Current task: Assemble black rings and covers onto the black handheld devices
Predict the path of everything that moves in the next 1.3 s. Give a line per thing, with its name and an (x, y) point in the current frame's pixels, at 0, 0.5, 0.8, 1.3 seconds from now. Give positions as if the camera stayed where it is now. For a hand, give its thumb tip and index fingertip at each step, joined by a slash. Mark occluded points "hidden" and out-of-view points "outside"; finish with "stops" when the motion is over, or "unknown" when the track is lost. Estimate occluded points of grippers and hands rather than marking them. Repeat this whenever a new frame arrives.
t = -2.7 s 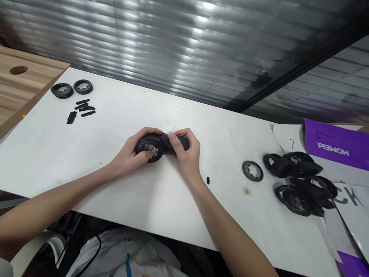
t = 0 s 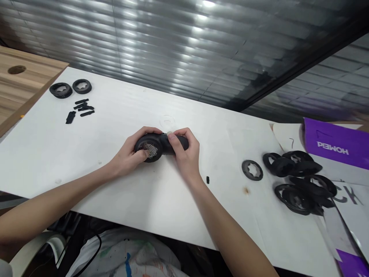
left hand: (147, 153)/(160, 135) (159, 153)/(163, 135) (163, 153)/(165, 135) (163, 151)/(166, 135)

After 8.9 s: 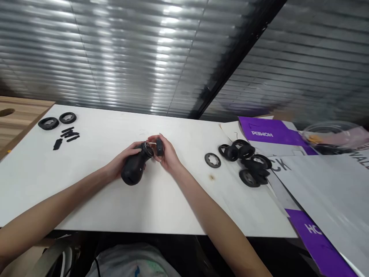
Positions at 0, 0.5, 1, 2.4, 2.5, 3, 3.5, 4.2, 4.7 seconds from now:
black handheld device with mesh head: (136, 163) (136, 172) (133, 177) (126, 162) (128, 163) (123, 163) (124, 167) (125, 169) (127, 171)
black ring cover: (160, 147) (156, 150) (157, 150) (149, 154) (149, 154) (150, 150) (151, 149) (151, 150) (150, 151)
left hand: (144, 149)/(147, 145) (147, 158)/(150, 145) (144, 169)/(151, 145) (132, 144)/(146, 145) (132, 145)/(146, 144) (131, 145)/(139, 155) (134, 149)/(139, 158) (136, 154)/(139, 158) (140, 161)/(144, 157)
right hand: (157, 133)/(151, 140) (151, 144)/(150, 141) (147, 146)/(151, 144) (142, 161)/(143, 146) (142, 160)/(143, 146) (144, 157)/(144, 142) (145, 157)/(145, 141) (145, 157)/(145, 143) (148, 161)/(146, 144)

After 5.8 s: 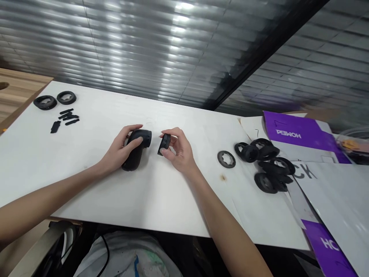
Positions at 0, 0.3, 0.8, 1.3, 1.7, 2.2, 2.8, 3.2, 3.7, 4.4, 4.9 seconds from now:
black handheld device with mesh head: (135, 147) (137, 151) (136, 146) (137, 145) (135, 152) (146, 164) (148, 166) (148, 157) (154, 159) (151, 162) (149, 165)
black ring cover: (164, 145) (154, 150) (151, 152) (152, 148) (160, 137) (160, 146) (168, 152) (167, 146) (173, 150) (170, 155) (167, 156)
left hand: (142, 139)/(143, 128) (152, 164)/(156, 135) (151, 164)/(156, 138) (153, 163)/(155, 135) (147, 146)/(145, 127) (152, 148)/(153, 134) (152, 146)/(153, 135) (155, 151)/(158, 145) (164, 165)/(160, 139) (160, 165)/(162, 141) (158, 158)/(164, 157)
right hand: (158, 149)/(160, 135) (148, 159)/(154, 138) (151, 152)/(153, 145) (150, 148)/(152, 140) (157, 136)/(159, 127) (156, 140)/(151, 139) (160, 142)/(155, 145) (162, 134)/(159, 135) (173, 119)/(154, 137) (166, 140)/(153, 144) (162, 144)/(150, 147)

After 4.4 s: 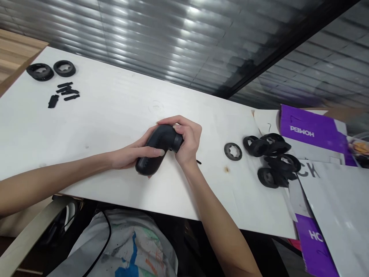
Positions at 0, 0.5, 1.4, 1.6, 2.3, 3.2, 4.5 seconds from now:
black handheld device with mesh head: (157, 148) (154, 150) (146, 125) (146, 125) (146, 129) stops
black ring cover: (178, 142) (174, 143) (169, 118) (170, 119) (169, 122) (165, 124) (165, 122)
left hand: (166, 151)/(169, 127) (165, 144)/(169, 144) (153, 133)/(151, 100) (151, 135)/(152, 99) (147, 113)/(151, 104) (147, 121)/(148, 107) (157, 136)/(152, 115)
right hand: (175, 126)/(160, 128) (170, 130)/(157, 132) (168, 115)/(162, 122) (167, 119)/(162, 118) (168, 117)/(164, 117) (168, 113)/(164, 120) (174, 115)/(171, 113)

